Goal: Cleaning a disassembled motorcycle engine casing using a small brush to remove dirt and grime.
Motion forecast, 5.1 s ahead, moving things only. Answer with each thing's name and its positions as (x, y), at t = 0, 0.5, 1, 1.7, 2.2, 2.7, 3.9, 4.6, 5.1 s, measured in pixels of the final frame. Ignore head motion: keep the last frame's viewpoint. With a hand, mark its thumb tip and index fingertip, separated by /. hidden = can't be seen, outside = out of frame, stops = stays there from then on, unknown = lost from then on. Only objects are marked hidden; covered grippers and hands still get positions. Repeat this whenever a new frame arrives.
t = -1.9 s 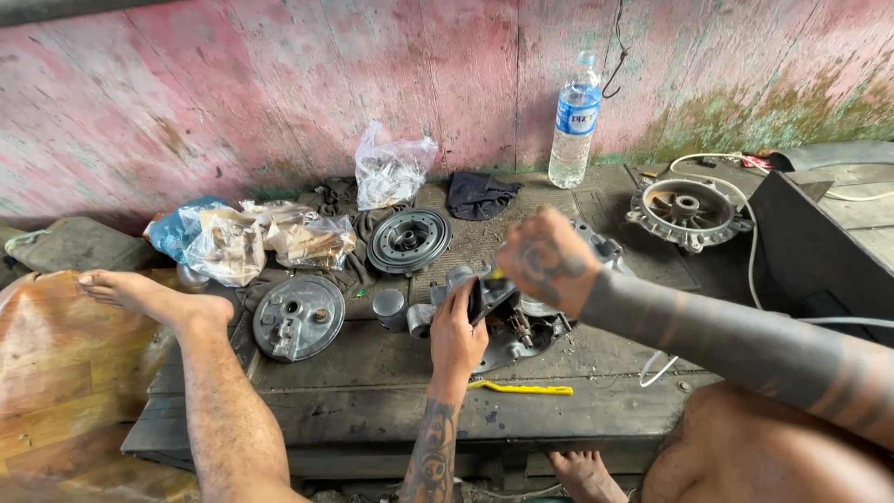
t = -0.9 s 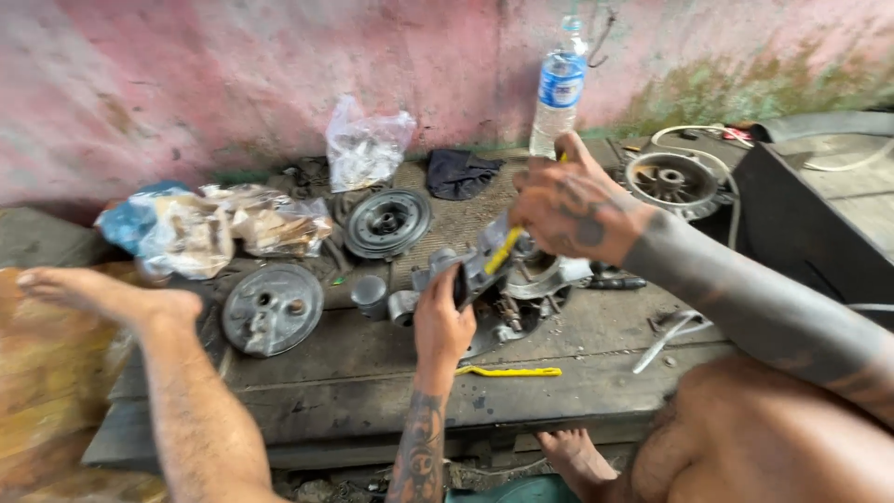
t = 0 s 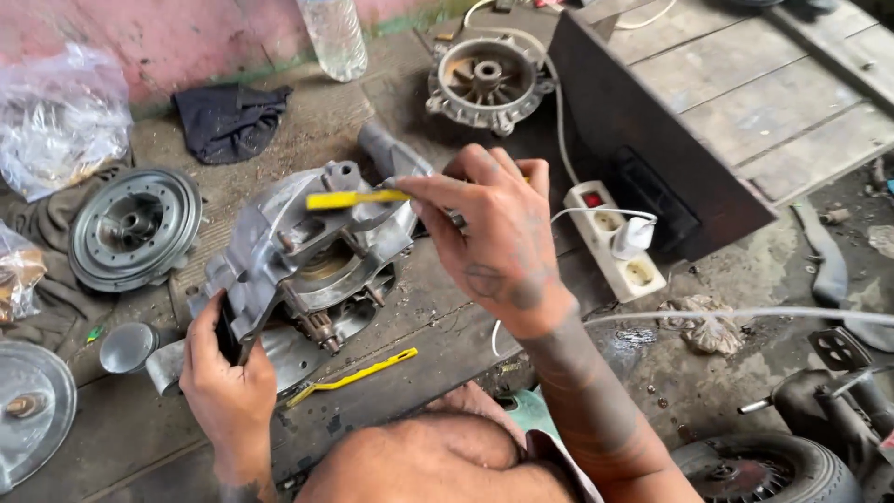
yellow-handled small brush: (398, 196) (424, 238) (421, 241) hidden (320, 89) (272, 196) (221, 202) (278, 232) (264, 229)
grey metal engine casing: (307, 265) (309, 243) (306, 243) (300, 217) (299, 283) (301, 292) (300, 310) (294, 332) (294, 312)
left hand: (251, 333)/(219, 294) (249, 320)/(214, 283) (245, 324)/(210, 288) (244, 322)/(193, 273) (235, 358)/(187, 324) (245, 369)/(203, 330) (251, 354)/(223, 319) (252, 363)/(221, 327) (253, 360)/(219, 325)
right hand: (410, 203)/(396, 183) (436, 262)/(430, 219) (442, 274)/(430, 234) unknown

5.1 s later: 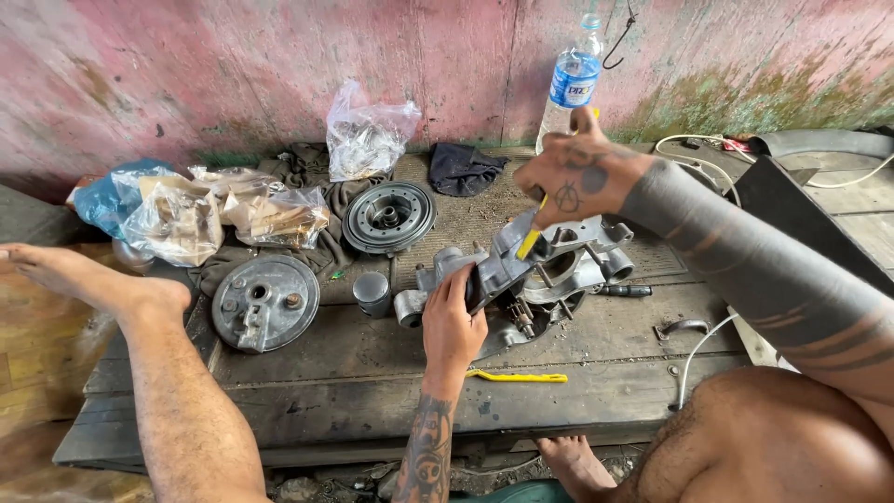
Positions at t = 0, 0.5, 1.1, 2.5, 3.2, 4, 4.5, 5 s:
yellow-handled small brush: (548, 207) (544, 213) (545, 198) (548, 212) (567, 184) (579, 183) (556, 193) (524, 211)
right hand: (538, 222)/(551, 197) (526, 217)/(544, 200) (524, 222)/(546, 203) (530, 229)/(544, 212) (543, 208)/(559, 196) (546, 198)/(573, 196) (529, 211)/(549, 203) (505, 225)/(527, 218)

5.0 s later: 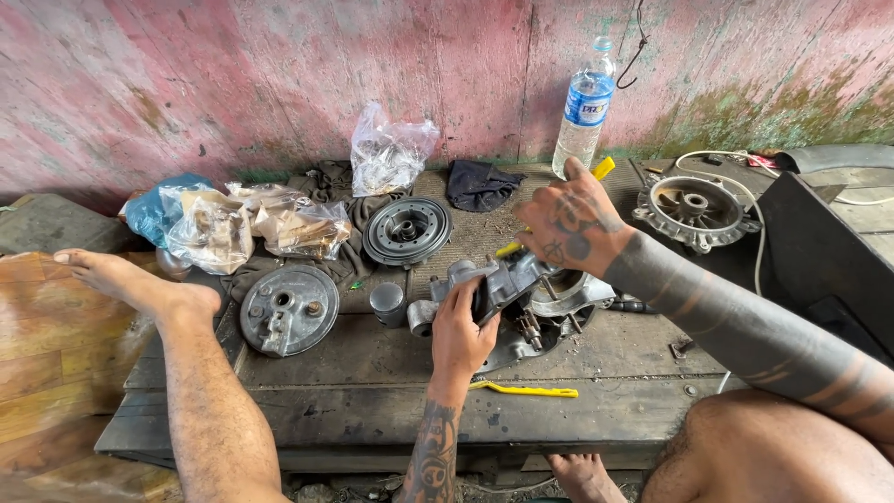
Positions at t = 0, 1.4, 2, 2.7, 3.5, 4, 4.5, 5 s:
yellow-handled small brush: (538, 226) (547, 214) (535, 220) (559, 201) (568, 285) (581, 292) (594, 312) (587, 307)
left hand: (496, 303)/(484, 276) (492, 313)/(481, 277) (492, 314)/(482, 279) (491, 312)/(480, 278) (492, 314)/(483, 278) (488, 323)/(482, 281) (488, 324)/(481, 282) (490, 310)/(484, 280)
right hand: (519, 240)/(542, 233) (523, 232)/(550, 233) (518, 239)/(529, 234) (543, 218)/(552, 228) (580, 293)/(565, 283) (599, 310)/(584, 288) (604, 325)/(595, 304) (600, 315)/(587, 304)

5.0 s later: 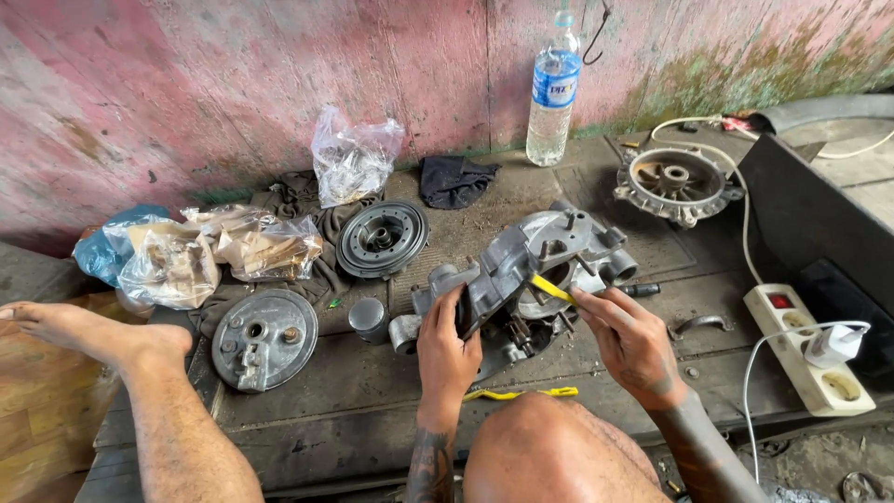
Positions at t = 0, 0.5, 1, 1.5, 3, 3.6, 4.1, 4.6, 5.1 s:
yellow-handled small brush: (573, 299) (587, 296) (585, 295) (591, 287) (596, 302) (592, 297) (606, 300) (621, 310) (645, 301)
grey metal engine casing: (515, 279) (519, 278) (521, 274) (521, 273) (525, 268) (524, 267) (525, 270) stops
right hand: (587, 306)/(573, 296) (594, 299)/(582, 291) (594, 299)/(582, 293) (588, 304)/(590, 282) (588, 312)/(574, 302) (584, 306)/(573, 299) (600, 308)/(589, 302) (626, 312)/(617, 304) (649, 308)/(639, 297)

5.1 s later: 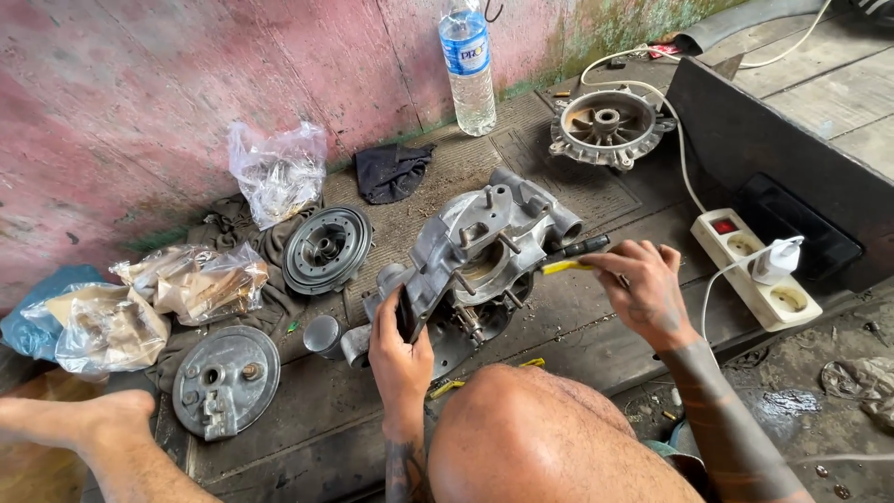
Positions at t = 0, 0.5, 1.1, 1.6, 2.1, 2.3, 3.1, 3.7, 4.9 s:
yellow-handled small brush: (592, 265) (585, 256) (548, 275) (541, 277) (534, 282) (558, 262) (549, 267) (546, 277) (616, 240)
right hand: (598, 271)/(586, 262) (581, 259)/(565, 250) (539, 277)/(524, 276) (537, 276)/(517, 276) (533, 283)/(520, 283) (545, 271)/(536, 268) (536, 263)/(539, 253) (537, 281)/(532, 270) (594, 249)/(592, 235)

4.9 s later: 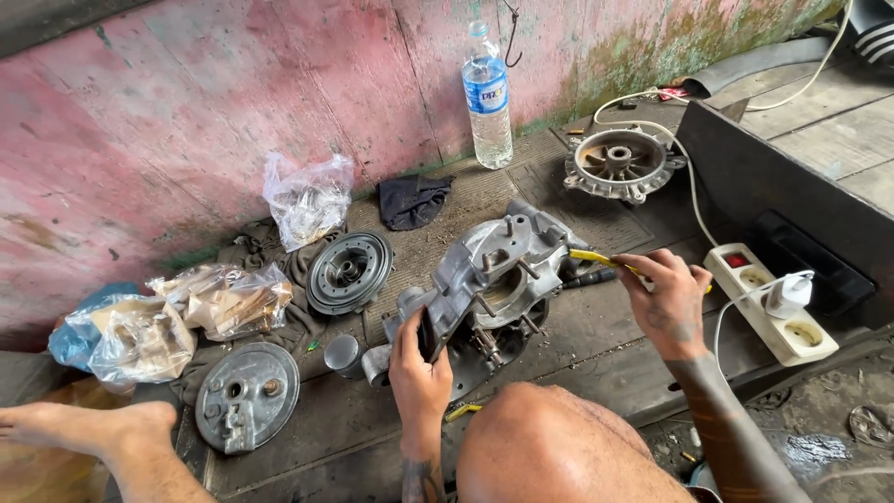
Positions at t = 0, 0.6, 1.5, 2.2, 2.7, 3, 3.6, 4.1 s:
yellow-handled small brush: (631, 268) (608, 269) (608, 268) (599, 306) (579, 316) (572, 296) (614, 262) (599, 255)
right hand: (610, 276)/(609, 263) (591, 272)/(584, 258) (599, 276)/(587, 257) (594, 293)/(576, 287) (572, 311)/(563, 297) (576, 302)/(557, 283) (598, 275)/(596, 261) (594, 265)/(590, 254)

